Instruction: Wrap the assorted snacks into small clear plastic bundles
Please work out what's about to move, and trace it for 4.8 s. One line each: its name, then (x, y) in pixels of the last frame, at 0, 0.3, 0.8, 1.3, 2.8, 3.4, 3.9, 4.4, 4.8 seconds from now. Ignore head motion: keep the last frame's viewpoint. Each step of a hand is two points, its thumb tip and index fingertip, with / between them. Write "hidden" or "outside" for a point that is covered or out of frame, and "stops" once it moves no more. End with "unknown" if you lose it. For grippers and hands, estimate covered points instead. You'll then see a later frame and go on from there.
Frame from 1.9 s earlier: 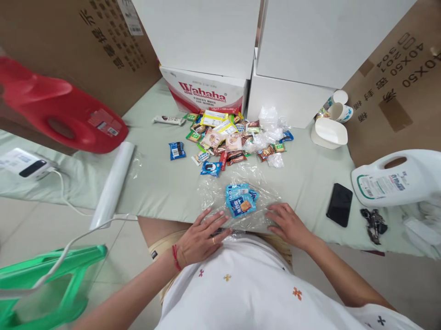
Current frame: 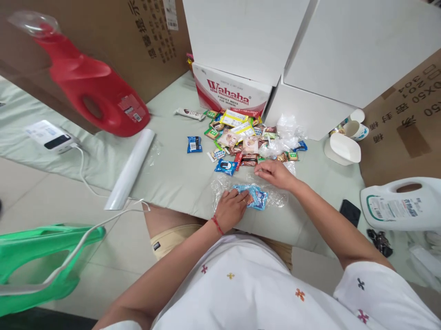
blue cracker packet: (252, 199) (253, 199) (241, 191) (245, 198) (253, 200) (251, 195) (259, 196) (255, 191) (263, 205)
stack of blue snack packets: (251, 194) (251, 195) (241, 189) (245, 195) (252, 197) (251, 194) (259, 195) (255, 191) (263, 203)
clear plastic wrap sheet: (249, 192) (246, 195) (250, 195) (249, 199) (261, 200) (252, 195) (258, 196) (255, 191) (263, 205)
left hand: (248, 203)/(251, 197) (247, 203)/(251, 197) (245, 204)/(248, 204) (199, 180)/(201, 178) (254, 212)/(255, 195) (243, 217)/(248, 223) (250, 206)/(255, 192) (230, 181)/(241, 176) (265, 203)/(259, 194)
right hand: (256, 173)/(255, 175) (244, 176)/(239, 162) (245, 198)/(241, 197) (248, 207)/(234, 202) (277, 195)/(278, 199) (245, 207)/(246, 191) (254, 232)/(250, 212) (263, 193)/(257, 190) (266, 203)/(262, 207)

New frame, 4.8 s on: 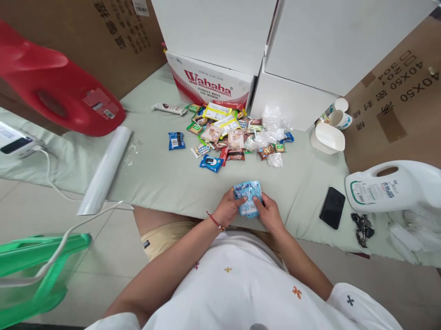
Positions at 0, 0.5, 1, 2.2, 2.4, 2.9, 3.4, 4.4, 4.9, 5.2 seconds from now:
blue cracker packet: (248, 198) (339, 136) (334, 137) stops
stack of blue snack packets: (248, 196) (339, 136) (334, 137) stops
clear plastic wrap sheet: (248, 198) (339, 136) (334, 137) stops
clear plastic wrap sheet: (275, 159) (275, 159) (269, 159) (255, 193) (258, 195) (252, 200) (247, 195) (237, 199) (235, 195) (239, 192)
left hand: (250, 196)/(245, 188) (231, 197)/(227, 194) (231, 199)/(230, 198) (251, 207)/(246, 211) (250, 203)/(245, 207) (256, 208)/(249, 209) (248, 194)/(241, 201) (232, 189)/(231, 193) (220, 181)/(215, 188) (222, 182)/(218, 188)
right hand: (252, 196)/(250, 200) (347, 140)/(333, 149) (273, 158)/(274, 162) (262, 189)/(261, 194) (265, 190)/(264, 197) (260, 195)/(258, 201) (249, 205)/(251, 202) (244, 195)/(241, 195) (254, 213)/(246, 213) (269, 192)/(268, 185)

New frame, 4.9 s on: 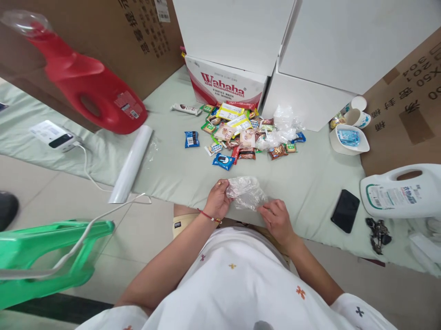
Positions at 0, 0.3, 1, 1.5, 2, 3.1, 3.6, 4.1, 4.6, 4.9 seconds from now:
clear plastic wrap sheet: (246, 192) (250, 189) (254, 196) (247, 191) (254, 203) (238, 196) (236, 194) (264, 200) (259, 197) (259, 187)
left hand: (232, 178)/(226, 185) (234, 179)/(230, 184) (239, 186)/(239, 192) (213, 176)/(210, 180) (240, 180)/(237, 181) (273, 206)/(269, 199) (258, 184)/(257, 190) (243, 185)/(237, 190) (244, 190)/(248, 213) (249, 201)/(241, 207)
right hand: (264, 210)/(256, 210) (279, 191)/(278, 184) (268, 192)/(269, 194) (273, 195)/(274, 199) (276, 203)/(276, 204) (272, 187)/(273, 191) (261, 202)/(264, 199) (290, 185)/(291, 188) (280, 184)/(283, 188) (293, 178)/(295, 181)

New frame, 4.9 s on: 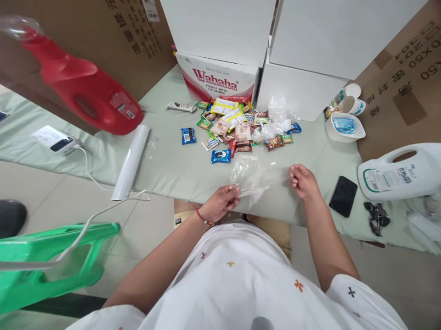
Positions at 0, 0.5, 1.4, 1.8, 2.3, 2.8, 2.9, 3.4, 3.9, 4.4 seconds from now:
clear plastic wrap sheet: (255, 177) (252, 182) (244, 175) (237, 176) (231, 172) (234, 176) (239, 177) (240, 184) (236, 179) (232, 180)
left hand: (244, 189)/(238, 197) (247, 187)/(242, 196) (232, 179)/(233, 197) (245, 186)/(232, 197) (238, 181)/(232, 195) (233, 186)/(229, 199) (233, 190)/(226, 201) (231, 189)/(226, 195) (231, 183)/(230, 188) (244, 192)/(238, 204)
right hand: (288, 167)/(290, 169) (270, 168)/(260, 185) (265, 180)/(264, 182) (267, 179)/(267, 183) (268, 184)/(263, 184) (262, 185)/(256, 183) (257, 187)/(251, 182) (247, 193)/(247, 193) (257, 193)/(254, 195) (254, 176)/(258, 181)

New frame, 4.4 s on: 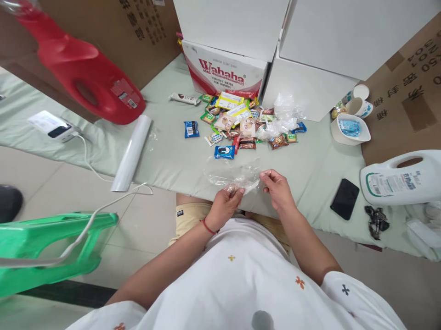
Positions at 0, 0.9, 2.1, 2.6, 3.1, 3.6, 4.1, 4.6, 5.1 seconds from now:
clear plastic wrap sheet: (236, 176) (242, 177) (249, 182) (241, 196) (232, 201) (237, 198) (239, 193) (240, 172) (230, 199)
left hand: (248, 189)/(241, 201) (251, 197)/(243, 205) (232, 194)/(226, 206) (219, 204)/(215, 215) (213, 210)/(206, 222) (220, 203)/(213, 216) (212, 181)/(207, 192) (191, 157)/(185, 171) (188, 194)/(188, 196)
right hand: (259, 173)/(262, 179) (262, 181)/(264, 185) (262, 198)/(259, 203) (255, 215)/(254, 223) (258, 214)/(254, 219) (246, 223)/(251, 231) (271, 199)/(274, 205) (289, 183)/(293, 187) (268, 205)/(268, 209)

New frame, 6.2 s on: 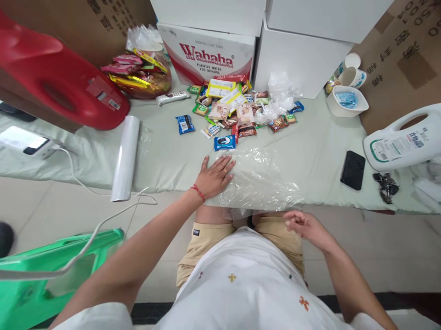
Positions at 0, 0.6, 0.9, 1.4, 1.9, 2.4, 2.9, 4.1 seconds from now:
clear plastic wrap sheet: (258, 182) (261, 177) (255, 179) (251, 177) (248, 180) (254, 181) (253, 178) (256, 177)
red and brown snack bars: (244, 131) (244, 131) (244, 131) (244, 131) (249, 133) (255, 136) (248, 165) (248, 165)
pink snack packet: (245, 114) (245, 114) (242, 110) (249, 119) (258, 130) stops
small brown snack packet: hidden hidden hidden hidden hidden (246, 94) (256, 105) (273, 66)
left hand: (232, 174)/(238, 160) (225, 171)/(230, 159) stops
right hand: (290, 217)/(289, 216) (280, 143)/(279, 145) (239, 116)/(251, 106) (245, 123)/(238, 111) (229, 130)/(236, 122) (253, 144)/(250, 140) (252, 112)/(253, 106) (269, 83)/(269, 78)

